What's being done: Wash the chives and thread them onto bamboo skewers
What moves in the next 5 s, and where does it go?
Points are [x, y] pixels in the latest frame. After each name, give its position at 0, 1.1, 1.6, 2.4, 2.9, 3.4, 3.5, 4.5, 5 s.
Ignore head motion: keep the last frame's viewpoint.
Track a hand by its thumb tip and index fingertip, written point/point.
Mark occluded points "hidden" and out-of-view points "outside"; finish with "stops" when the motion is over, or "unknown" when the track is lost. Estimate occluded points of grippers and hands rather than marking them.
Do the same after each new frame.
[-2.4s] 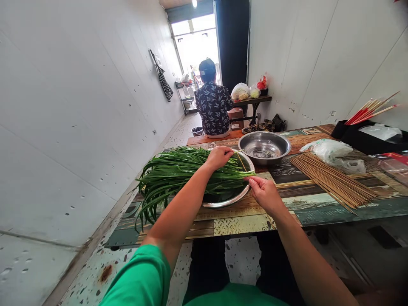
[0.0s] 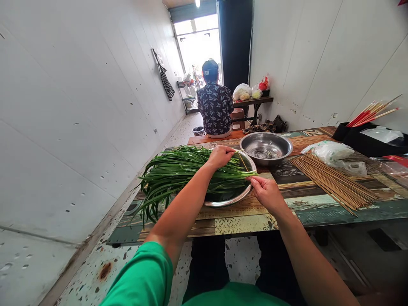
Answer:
left hand: [232, 153]/[236, 152] [232, 154]/[237, 151] [234, 155]/[238, 153] [224, 163]/[228, 163] [223, 157]/[225, 159] [225, 160]/[229, 158] [226, 162]/[229, 159] [228, 160]/[230, 160] [230, 150]/[229, 152]

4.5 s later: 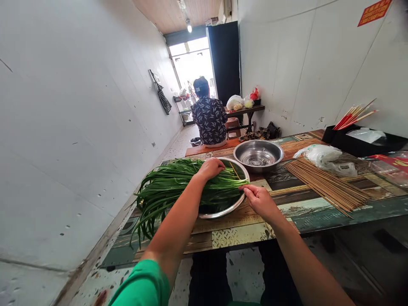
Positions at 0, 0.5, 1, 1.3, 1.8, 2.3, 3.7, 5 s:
left hand: [222, 169]/[225, 170] [223, 160]/[223, 162] [217, 160]/[219, 153] [222, 162]/[223, 163] [223, 165]/[225, 163] [229, 163]/[230, 168] [227, 163]/[230, 164] [230, 173]/[236, 174]

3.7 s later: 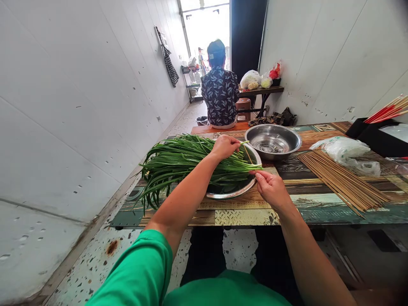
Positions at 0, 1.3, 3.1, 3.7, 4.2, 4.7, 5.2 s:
left hand: [239, 145]/[241, 146] [242, 157]/[248, 158] [240, 147]/[242, 148] [239, 146]/[242, 145] stops

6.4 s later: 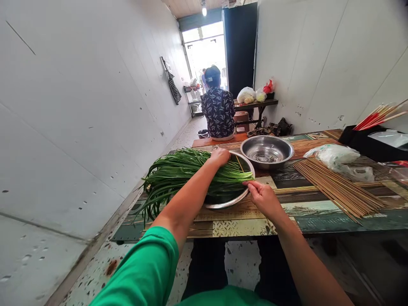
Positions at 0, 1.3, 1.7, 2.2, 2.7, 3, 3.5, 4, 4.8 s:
left hand: [226, 161]/[229, 159] [234, 157]/[237, 156] [234, 157]/[238, 156] [233, 157]/[237, 155] [234, 157]/[238, 156] [235, 158]/[239, 156] [238, 170]/[244, 171] [227, 163]/[230, 162] [229, 166]/[233, 166]

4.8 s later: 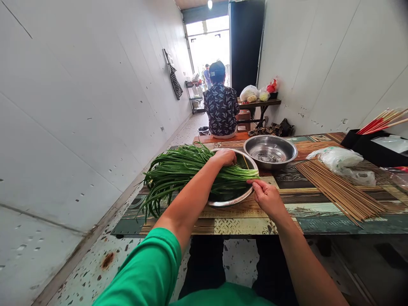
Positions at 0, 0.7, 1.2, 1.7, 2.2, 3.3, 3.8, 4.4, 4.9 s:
left hand: [231, 165]/[235, 164] [240, 154]/[242, 157] [240, 154]/[242, 157] [239, 154]/[242, 157] [240, 154]/[243, 156] [243, 166]/[246, 169] [232, 166]/[236, 164] [235, 158]/[235, 157] [238, 156]/[240, 156]

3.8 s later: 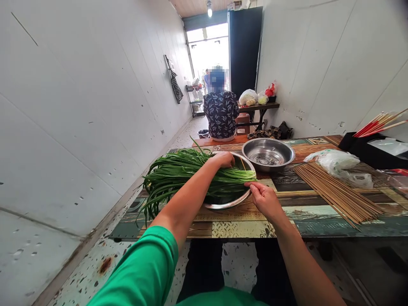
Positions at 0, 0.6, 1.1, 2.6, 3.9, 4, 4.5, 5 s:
left hand: [231, 168]/[234, 167] [234, 161]/[233, 160] [236, 159]/[239, 158] [238, 157]/[241, 158] [243, 168]/[246, 168] [243, 170]/[246, 171] [243, 153]/[242, 154] [252, 147]/[258, 134]

